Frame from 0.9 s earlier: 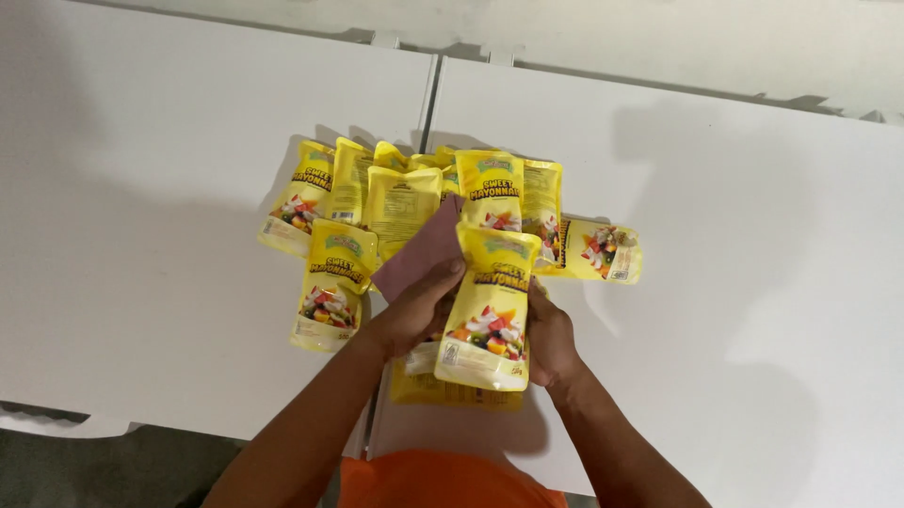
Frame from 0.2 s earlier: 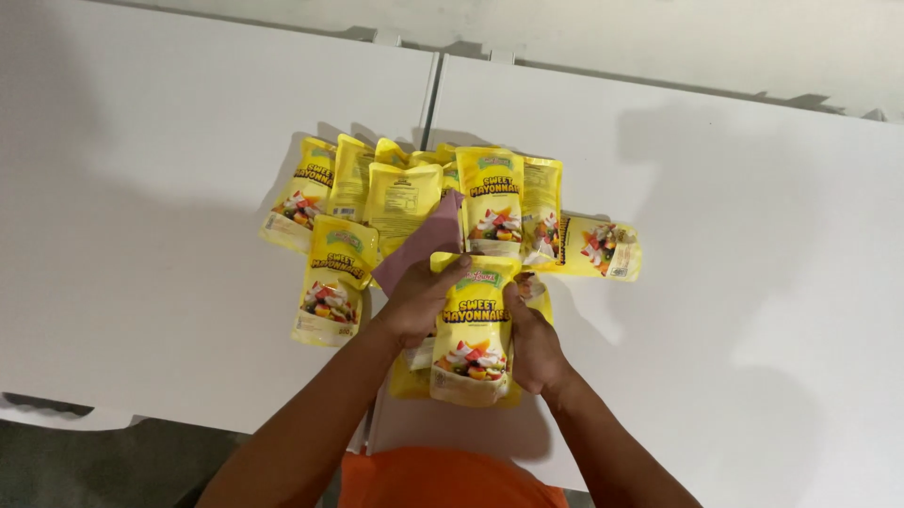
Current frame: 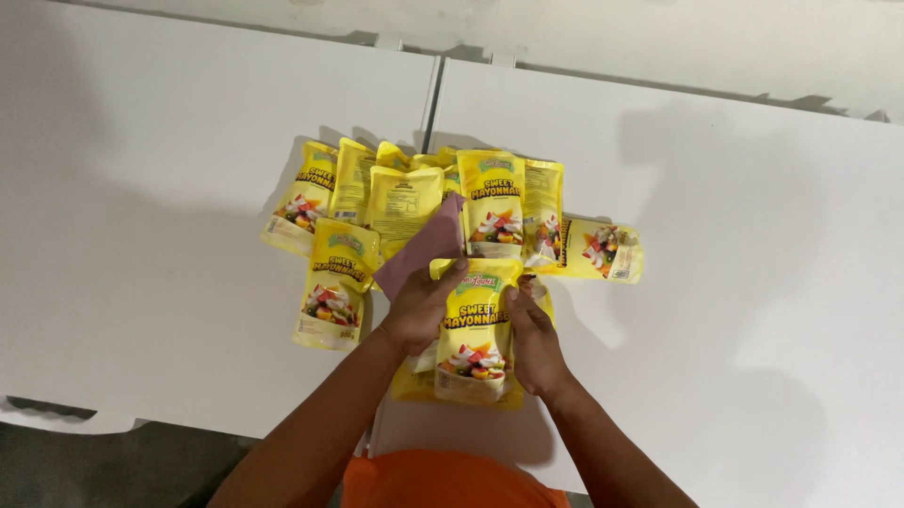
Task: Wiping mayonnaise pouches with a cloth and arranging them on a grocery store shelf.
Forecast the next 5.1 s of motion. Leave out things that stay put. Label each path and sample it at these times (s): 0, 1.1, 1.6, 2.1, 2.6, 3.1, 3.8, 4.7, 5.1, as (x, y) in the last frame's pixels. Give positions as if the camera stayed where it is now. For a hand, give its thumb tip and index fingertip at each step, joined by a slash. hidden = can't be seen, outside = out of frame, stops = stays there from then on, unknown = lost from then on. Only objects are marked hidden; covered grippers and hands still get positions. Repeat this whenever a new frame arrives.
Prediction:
yellow sweet mayonnaise pouch: (475, 330) (492, 291) (506, 193) outside outside outside outside outside outside
left hand: (463, 267)/(477, 277) (487, 227)/(512, 220) (464, 219)/(480, 197) (406, 105)/(396, 28) outside outside outside outside outside
right hand: (518, 290)/(497, 288) (470, 330)/(468, 292) (476, 231)/(477, 202) (383, 10)/outside outside outside outside outside outside

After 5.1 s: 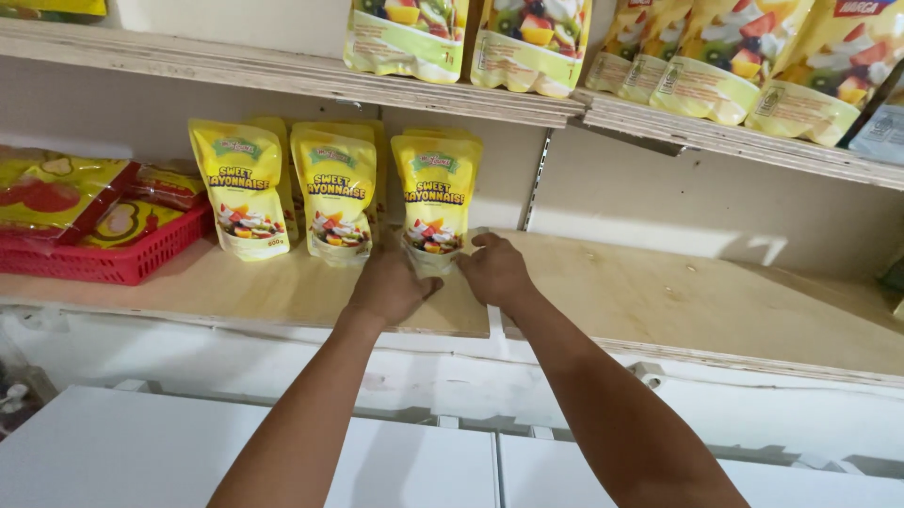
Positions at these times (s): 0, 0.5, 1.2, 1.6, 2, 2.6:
left hand: (437, 283)/(404, 235) (522, 396)/(520, 361) outside outside outside outside
right hand: (458, 256)/(476, 242) (521, 387)/(518, 335) outside outside outside outside

